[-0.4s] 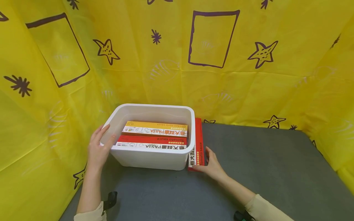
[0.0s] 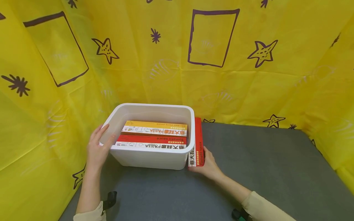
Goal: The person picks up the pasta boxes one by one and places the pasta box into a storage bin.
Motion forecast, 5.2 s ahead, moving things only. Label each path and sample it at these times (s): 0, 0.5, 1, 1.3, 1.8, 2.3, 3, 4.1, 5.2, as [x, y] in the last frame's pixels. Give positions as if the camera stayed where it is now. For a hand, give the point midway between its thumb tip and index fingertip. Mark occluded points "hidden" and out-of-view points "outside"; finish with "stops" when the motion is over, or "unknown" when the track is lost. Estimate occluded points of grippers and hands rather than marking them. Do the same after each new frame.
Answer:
red pasta box: [198, 141] [198, 140] [198, 141] [198, 140] [198, 141] [201, 141] [207, 139] [216, 123] [185, 132]
right hand: [194, 157] [194, 157] [192, 157] [191, 157] [192, 158] [199, 155] [209, 149] [227, 135] [206, 142]

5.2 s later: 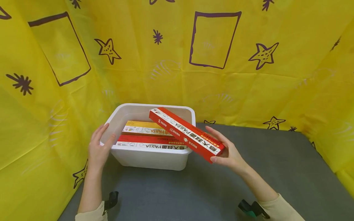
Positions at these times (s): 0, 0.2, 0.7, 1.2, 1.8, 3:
red pasta box: [186, 133] [181, 134] [175, 138] [174, 138] [170, 137] [156, 134]
right hand: [207, 142] [203, 143] [197, 148] [198, 143] [197, 137] [185, 131]

